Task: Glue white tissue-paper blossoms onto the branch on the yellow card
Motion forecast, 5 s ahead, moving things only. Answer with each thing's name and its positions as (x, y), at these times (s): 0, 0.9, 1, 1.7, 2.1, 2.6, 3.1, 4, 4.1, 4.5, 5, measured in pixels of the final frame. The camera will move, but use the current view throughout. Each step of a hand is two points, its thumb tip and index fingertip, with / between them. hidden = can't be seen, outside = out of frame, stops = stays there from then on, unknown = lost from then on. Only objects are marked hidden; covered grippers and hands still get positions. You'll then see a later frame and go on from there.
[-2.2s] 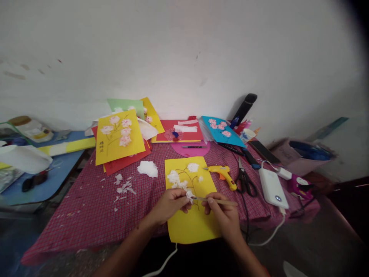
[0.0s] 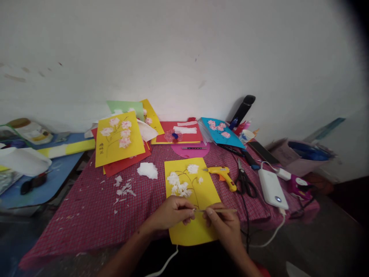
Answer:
thin wooden stick: (217, 211) (234, 193) (235, 193) (234, 193) (232, 191) (231, 192) (237, 192) (238, 193) (237, 193) (232, 192) (230, 194)
white tissue-paper piece: (193, 210) (175, 187) (179, 187) hidden hidden hidden hidden hidden hidden hidden hidden
left hand: (193, 213)/(196, 218) (174, 187)/(177, 186) (179, 190)/(182, 189) (186, 191)/(190, 187) (194, 201)/(195, 194) (192, 203)/(188, 199) (200, 207)/(196, 198) (181, 178)/(180, 179) (169, 170)/(171, 171) (160, 170)/(165, 169) (158, 174)/(163, 177)
right hand: (208, 209)/(205, 217) (229, 191)/(229, 192) (229, 191)/(229, 193) (228, 191)/(228, 193) (227, 190)/(227, 193) (227, 191)/(227, 193) (228, 191)/(227, 193) (229, 191)/(227, 194) stops

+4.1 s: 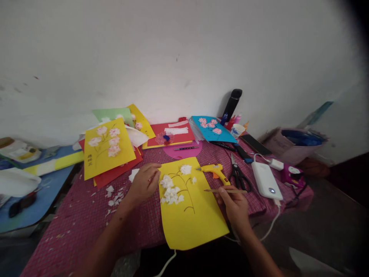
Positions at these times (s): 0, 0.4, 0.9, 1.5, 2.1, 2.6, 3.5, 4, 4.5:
thin wooden stick: (226, 191) (226, 191) (227, 192) (226, 192) (234, 186) (216, 153) (213, 156) stops
yellow hot glue gun: (215, 170) (215, 170) (215, 170) (215, 170) (215, 170) (215, 170) (221, 169) (234, 185) (227, 193)
left hand: (158, 175)/(161, 176) (151, 175)/(155, 174) (148, 181)/(153, 183) (143, 176)/(143, 176) (130, 163)/(132, 176) (133, 164)/(133, 175) (141, 167)/(139, 176) (143, 168)/(141, 176) (147, 171)/(147, 178)
right hand: (220, 190)/(220, 191) (219, 191)/(219, 192) (218, 190)/(218, 192) (216, 191)/(217, 192) (221, 187)/(221, 176) (211, 157)/(212, 152) (224, 179)/(226, 176) (229, 194)/(230, 196) (217, 200)/(218, 200)

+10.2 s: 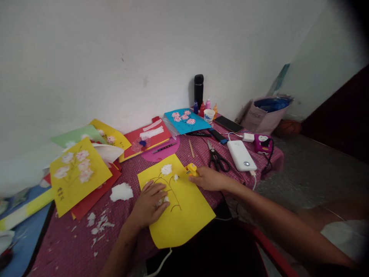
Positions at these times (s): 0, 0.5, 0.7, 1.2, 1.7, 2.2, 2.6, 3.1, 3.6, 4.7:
right hand: (189, 178)/(196, 184) (191, 179)/(196, 185) (191, 180)/(197, 187) (191, 183)/(196, 189) (190, 185)/(193, 190) (189, 185)/(192, 190) (189, 185)/(194, 190) (190, 183)/(196, 190) (190, 180)/(196, 187) (189, 178)/(195, 185)

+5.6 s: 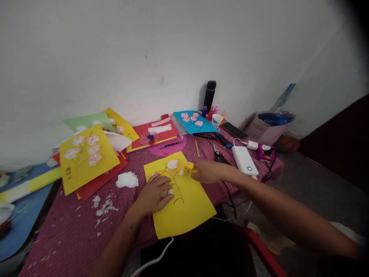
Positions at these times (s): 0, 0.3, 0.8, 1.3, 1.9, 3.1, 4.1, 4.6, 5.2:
yellow hot glue gun: (189, 168) (202, 158) (200, 168) (204, 159) (200, 159) stops
white tissue-paper petal: hidden hidden hidden hidden hidden (168, 192) (172, 193) (186, 170) (184, 171)
left hand: (172, 196)/(174, 189) (172, 197)/(174, 190) (172, 197)/(173, 190) (172, 198)/(173, 190) (155, 188)/(163, 182) (167, 194)/(169, 193) (171, 194)/(173, 194) (171, 194)/(173, 191) (172, 195)/(173, 191)
right hand: (192, 175)/(197, 179) (197, 166)/(206, 171) (198, 174)/(201, 174) (199, 165)/(206, 170) (201, 164)/(204, 165) (173, 192)/(174, 194) (173, 195)/(175, 195) (190, 169)/(187, 172) (188, 170)/(185, 172)

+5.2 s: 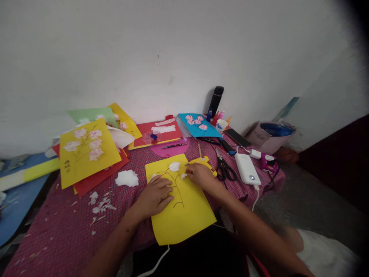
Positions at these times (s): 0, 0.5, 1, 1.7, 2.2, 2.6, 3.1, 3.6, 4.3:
white tissue-paper petal: hidden hidden hidden (159, 184) (170, 184) (169, 187) (170, 190) (170, 191) (189, 177)
left hand: (172, 198)/(174, 193) (172, 198)/(174, 193) (172, 198)/(174, 193) (153, 184)/(162, 180) (165, 188)/(164, 186) (167, 189)/(170, 188) (168, 190)/(169, 190) (169, 190)/(170, 191) (171, 195)/(172, 194)
right hand: (190, 173)/(187, 175) (190, 174)/(187, 175) (196, 176)/(191, 173) (170, 189)/(167, 185) (175, 186)/(175, 188) (172, 189)/(172, 189) (169, 193)/(170, 189) (170, 190)/(172, 191) (192, 178)/(190, 180)

